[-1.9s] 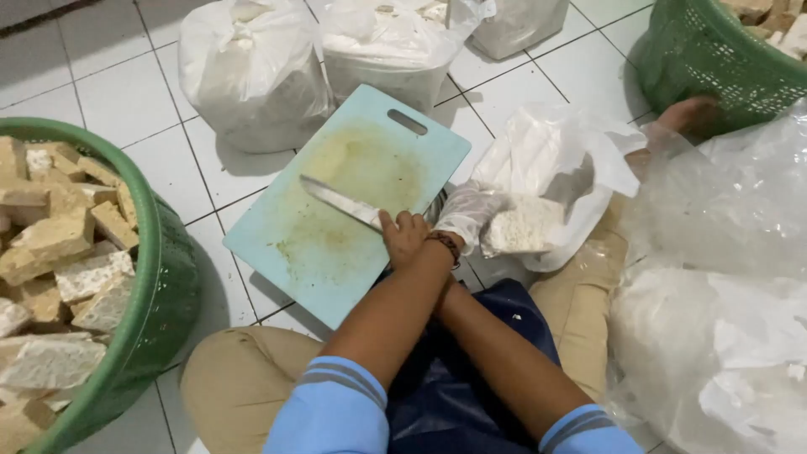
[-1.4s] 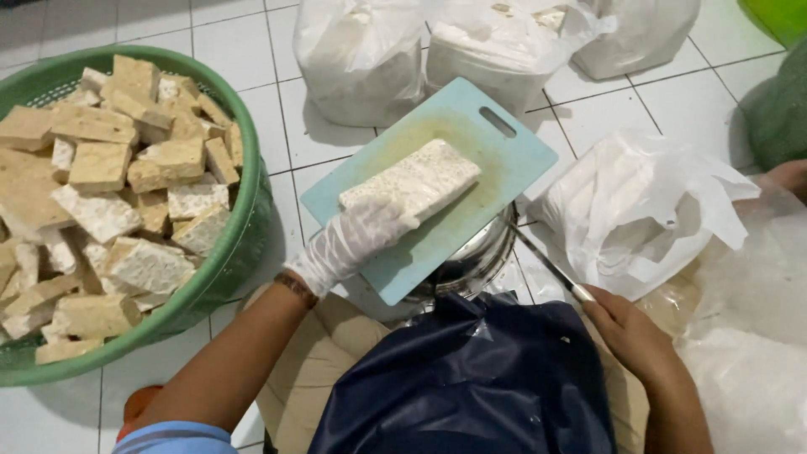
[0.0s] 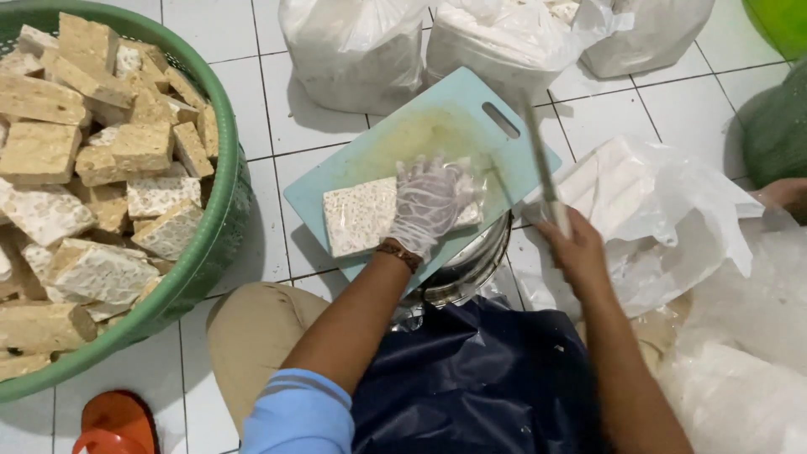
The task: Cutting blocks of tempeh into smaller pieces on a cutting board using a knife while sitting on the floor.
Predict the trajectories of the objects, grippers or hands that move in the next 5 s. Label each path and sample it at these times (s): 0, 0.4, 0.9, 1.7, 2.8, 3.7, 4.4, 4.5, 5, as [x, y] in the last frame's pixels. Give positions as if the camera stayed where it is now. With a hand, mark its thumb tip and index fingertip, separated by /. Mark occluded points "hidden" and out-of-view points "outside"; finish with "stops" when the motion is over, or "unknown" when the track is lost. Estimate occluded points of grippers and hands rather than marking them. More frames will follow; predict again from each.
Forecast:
kitchen knife: [546, 177] [532, 179] [515, 235] [465, 260] [486, 167] [519, 180] [547, 99] [534, 57] [473, 129]
white tempeh block: [401, 212] [411, 210] [410, 203] [400, 199] [406, 200] [416, 214] [449, 173] [437, 161] [421, 148]
clear plastic wrapper: [448, 202] [449, 208] [446, 222] [413, 213] [424, 221] [437, 233] [443, 166] [437, 159] [421, 159]
left hand: [478, 198]/[462, 173] [423, 149]/[425, 157] [480, 240]/[472, 240] [448, 246]/[445, 243] [424, 250]/[415, 243] [427, 263]/[418, 260] [424, 181]/[419, 192] [405, 144]/[403, 150] [405, 229]/[386, 214]
right hand: [537, 228]/[552, 212] [506, 227]/[512, 219] [482, 280]/[490, 273] [480, 307]/[472, 301] [470, 233]/[474, 227] [482, 234]/[494, 220] [490, 190]/[501, 169] [481, 150]/[493, 127] [465, 198]/[458, 187]

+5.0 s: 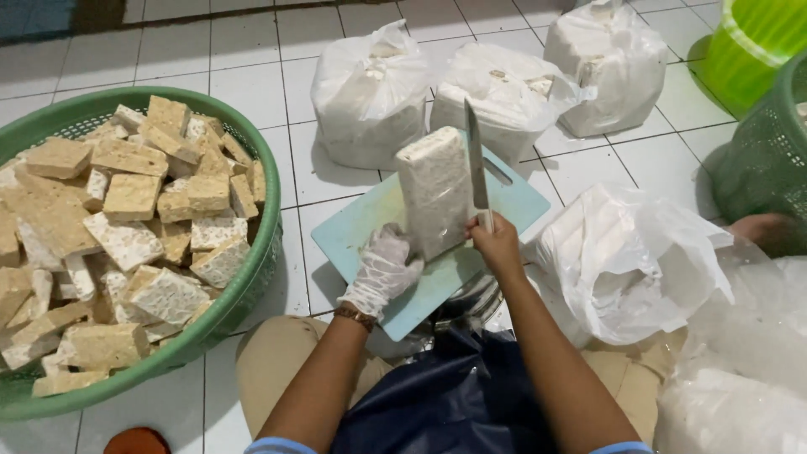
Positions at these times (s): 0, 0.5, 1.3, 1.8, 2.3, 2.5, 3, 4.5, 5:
kitchen knife: [478, 177] [487, 195] [491, 162] [596, 314] [670, 247] [509, 249] [459, 229] [422, 242] [445, 229]
white tempeh block: [435, 192] [429, 215] [449, 237] [448, 187] [433, 226] [433, 226] [430, 227] [438, 223] [475, 212]
clear plastic wrapper: [435, 202] [432, 225] [444, 250] [515, 326] hidden hidden hidden hidden hidden
left hand: [422, 261]/[405, 249] [406, 165]/[380, 165] [471, 176]/[460, 179] [422, 147]/[415, 160] [421, 253]/[428, 255] [454, 316]/[450, 271] [386, 255]/[365, 233] [397, 251]/[370, 235] [412, 261]/[376, 213]
right hand: [474, 235]/[467, 225] [475, 238]/[479, 228] [478, 228]/[482, 219] [600, 359]/[607, 355] [674, 307]/[693, 274] [522, 295]/[524, 262] [473, 278]/[474, 242] [429, 286]/[428, 248] [463, 286]/[462, 246]

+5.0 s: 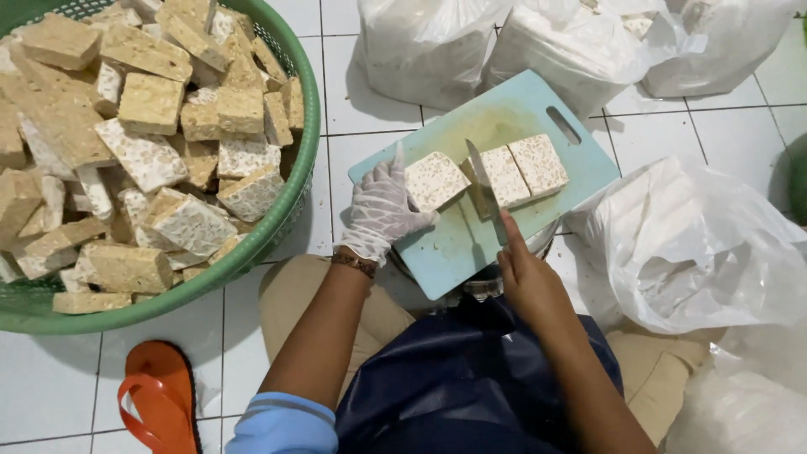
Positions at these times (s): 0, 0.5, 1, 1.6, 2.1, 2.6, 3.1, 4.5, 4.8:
kitchen knife: [487, 192] [439, 184] [463, 206] [789, 250] [457, 230] [437, 222] [460, 271] [484, 212] [465, 201]
cut tempeh piece: [432, 182] [431, 182] [414, 191] [422, 186] [430, 213] [427, 212] [420, 212] hidden hidden
left hand: [439, 219]/[405, 158] [425, 211]/[405, 207] [417, 203]/[416, 195] [451, 209]/[418, 129] [424, 209]/[408, 183] [427, 203]/[410, 194] [426, 219]/[412, 188] [444, 195]/[432, 165] [446, 187]/[430, 169]
right hand: [498, 259]/[503, 214] [458, 244]/[454, 201] [445, 275]/[480, 210] [741, 296]/[794, 253] [478, 290]/[475, 243] [464, 287]/[455, 240] [511, 340]/[483, 286] [495, 271]/[499, 236] [480, 260]/[482, 217]

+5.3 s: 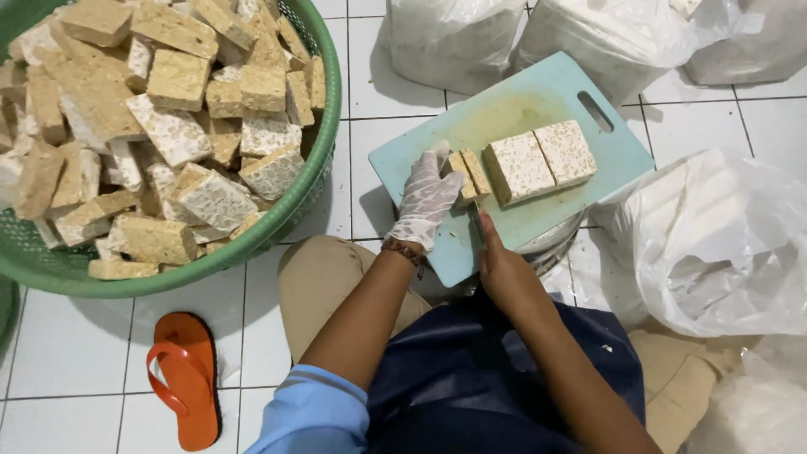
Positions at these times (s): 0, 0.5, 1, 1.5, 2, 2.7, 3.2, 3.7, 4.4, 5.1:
kitchen knife: [478, 204] [516, 247] [609, 220] [598, 234] [568, 208] [502, 181] [514, 193] [465, 203] [459, 201] [479, 254]
cut tempeh piece: [467, 177] [355, 171] hidden hidden hidden hidden hidden hidden hidden hidden
cut tempeh piece: hidden hidden hidden [515, 178] [495, 171] [492, 175] [468, 188] [449, 198] [453, 197] [459, 193]
left hand: [472, 173]/[449, 149] [344, 177]/[352, 173] [212, 143]/[102, 113] [504, 211]/[523, 135] [483, 202]/[485, 137] [484, 205]/[462, 152] [499, 208]/[461, 150] [463, 227]/[428, 176] [459, 229]/[428, 175] [457, 206]/[441, 176]
right hand: [482, 259]/[482, 213] [542, 315]/[533, 255] [609, 288]/[623, 247] [610, 303]/[614, 272] [577, 268]/[587, 224] [516, 249]/[517, 203] [520, 255]/[527, 207] [482, 271]/[484, 222] [474, 271]/[475, 222] [510, 325]/[498, 267]

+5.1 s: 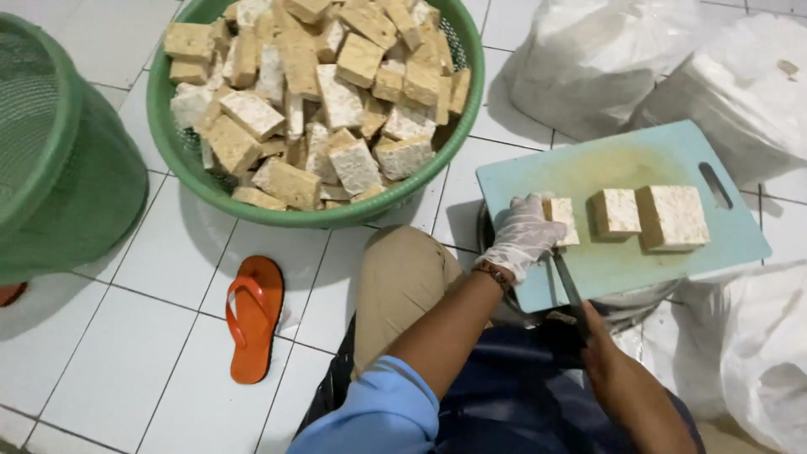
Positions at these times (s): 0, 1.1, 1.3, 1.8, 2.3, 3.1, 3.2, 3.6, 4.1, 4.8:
kitchen knife: [567, 284] [689, 273] [696, 278] [660, 259] [659, 239] [629, 275] [628, 284] [639, 310] [699, 294] [720, 327]
cut tempeh piece: [560, 222] [429, 157] [401, 143] stops
cut tempeh piece: [614, 213] [614, 213] [614, 213] [615, 221] [620, 224] [648, 209] [646, 214] [626, 207] [274, 1] hidden
left hand: [560, 231]/[548, 202] [469, 136]/[453, 60] [604, 263]/[620, 163] [629, 214]/[615, 189] [639, 214]/[616, 196] [685, 234]/[623, 181] [694, 247]/[629, 185] [633, 231]/[622, 195] [302, 14]/outside [670, 265]/[638, 169]
right hand: [583, 361]/[583, 302] [678, 338]/[706, 290] [686, 346]/[714, 301] [655, 321]/[672, 281] [666, 301]/[673, 260] [640, 356]/[635, 292] [640, 360]/[636, 298] [650, 395]/[656, 335] [696, 371]/[724, 322] [725, 384]/[733, 349]

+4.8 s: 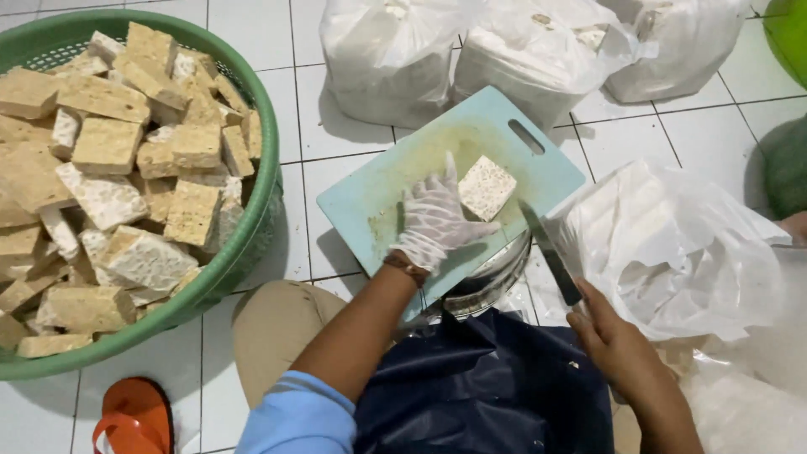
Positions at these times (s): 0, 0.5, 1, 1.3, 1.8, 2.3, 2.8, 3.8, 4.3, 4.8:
kitchen knife: [555, 262] [497, 192] [485, 192] [484, 205] [449, 215] [440, 216] [448, 254] [524, 245] [531, 215] [546, 191]
white tempeh block: [485, 188] [476, 188] [478, 188] [485, 187] [488, 186] [488, 186] [488, 186] [488, 186] [497, 185] [522, 178]
cut tempeh piece: hidden hidden hidden hidden [432, 207] [432, 207] [443, 213] [129, 190] stops
left hand: [499, 224]/[444, 148] [470, 220]/[441, 158] [468, 218]/[443, 163] [481, 219]/[468, 145] [447, 239]/[413, 181] [444, 240]/[411, 184] [446, 221]/[446, 199] [48, 247]/outside [491, 183]/[482, 155] [527, 170]/[509, 155]
right hand: [571, 313]/[573, 276] [512, 250]/[514, 211] [495, 249]/[499, 208] [491, 257]/[491, 213] [465, 277]/[466, 229] [458, 276]/[455, 229] [466, 310]/[462, 257] [543, 301]/[547, 253] [545, 270]/[547, 230] [552, 242]/[560, 205]

